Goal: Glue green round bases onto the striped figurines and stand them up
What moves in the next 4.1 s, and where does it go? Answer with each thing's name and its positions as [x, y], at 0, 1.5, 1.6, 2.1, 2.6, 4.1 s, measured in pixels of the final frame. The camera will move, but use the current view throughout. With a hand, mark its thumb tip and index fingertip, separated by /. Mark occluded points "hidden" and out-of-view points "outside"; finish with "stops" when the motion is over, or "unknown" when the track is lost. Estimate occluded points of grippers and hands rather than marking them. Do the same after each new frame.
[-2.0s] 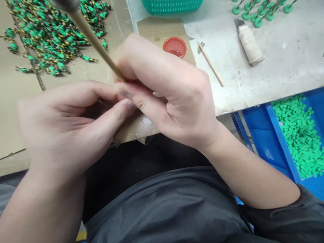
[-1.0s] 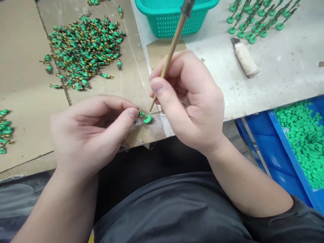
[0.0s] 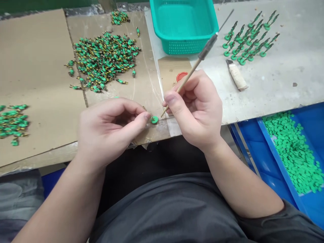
wooden glue applicator with dark tip: [195, 67] [166, 83] [164, 82] [165, 82] [163, 82] [175, 79]
left hand: [148, 115]/[145, 120] [152, 117]/[151, 115] stops
right hand: [166, 96]/[173, 102] [157, 102]/[165, 109] [157, 101]/[162, 109] [156, 102]/[158, 107] [159, 98]/[155, 103] [163, 98]/[162, 100]

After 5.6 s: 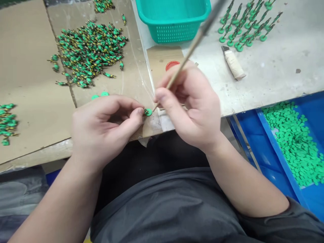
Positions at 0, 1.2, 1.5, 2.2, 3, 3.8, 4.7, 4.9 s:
wooden glue applicator with dark tip: [188, 55] [154, 136] [153, 140] [151, 109] [197, 92] [254, 77] stops
striped figurine with green base: [146, 112] [94, 196] [100, 199] [108, 127] [113, 120] [112, 119] [114, 125] [114, 126]
thin wooden stick: [204, 79] [204, 79] [204, 79] [204, 79] [204, 79] [201, 68] [117, 98] [110, 107]

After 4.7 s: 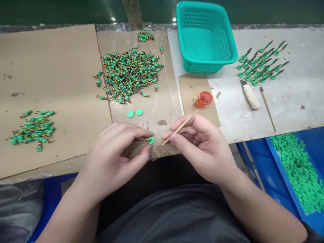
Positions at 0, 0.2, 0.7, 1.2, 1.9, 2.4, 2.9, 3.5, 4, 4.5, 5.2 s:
thin wooden stick: [180, 127] [169, 131] [168, 132] [165, 145] [165, 146] [165, 146] [165, 146] [165, 147] [165, 148] [166, 146] [192, 155]
right hand: [167, 139]/[172, 135] [163, 136]/[165, 141] [170, 148]/[159, 140] [169, 146]/[169, 155] [169, 146]/[170, 157] [169, 147]/[171, 159] [169, 147]/[173, 161] [168, 147]/[173, 161] [168, 148]/[172, 162] [169, 146]/[169, 157] [189, 154]/[185, 160]

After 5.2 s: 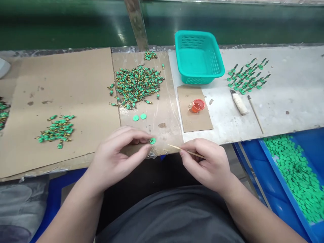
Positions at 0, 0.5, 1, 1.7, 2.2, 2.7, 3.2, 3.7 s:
wooden glue applicator with dark tip: [256, 115] [256, 115] [256, 115] [256, 115] [256, 115] [256, 115] [256, 115] outside
striped figurine with green base: [151, 141] [156, 166] [168, 241] outside [160, 184] [248, 83] [278, 72] hidden
thin wooden stick: [186, 151] [209, 162] [236, 149] [225, 120] [222, 121] [228, 119] stops
right hand: [184, 150]/[181, 155] [207, 160]/[203, 165] [226, 145]/[224, 149] [228, 121]/[224, 123] [230, 120]/[226, 120] [255, 130]/[246, 130] [250, 111]/[253, 109] outside/[288, 152]

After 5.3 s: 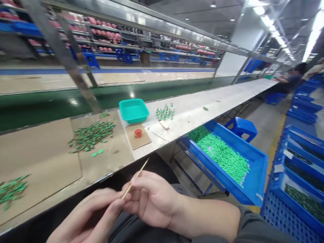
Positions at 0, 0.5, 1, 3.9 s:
wooden glue applicator with dark tip: [136, 178] [131, 168] [130, 164] [146, 135]
right hand: [133, 184]/[134, 187] [127, 173]/[123, 183] [118, 164]/[126, 171] [136, 132]/[133, 135]

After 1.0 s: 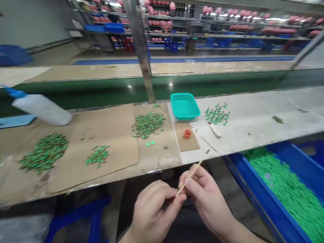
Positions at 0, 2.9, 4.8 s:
wooden glue applicator with dark tip: [190, 176] [207, 144] [193, 118]
left hand: [177, 196]/[181, 202] [137, 165]/[135, 163] unknown
right hand: [183, 176]/[184, 181] [198, 138]/[189, 137] [186, 124]/[188, 129]

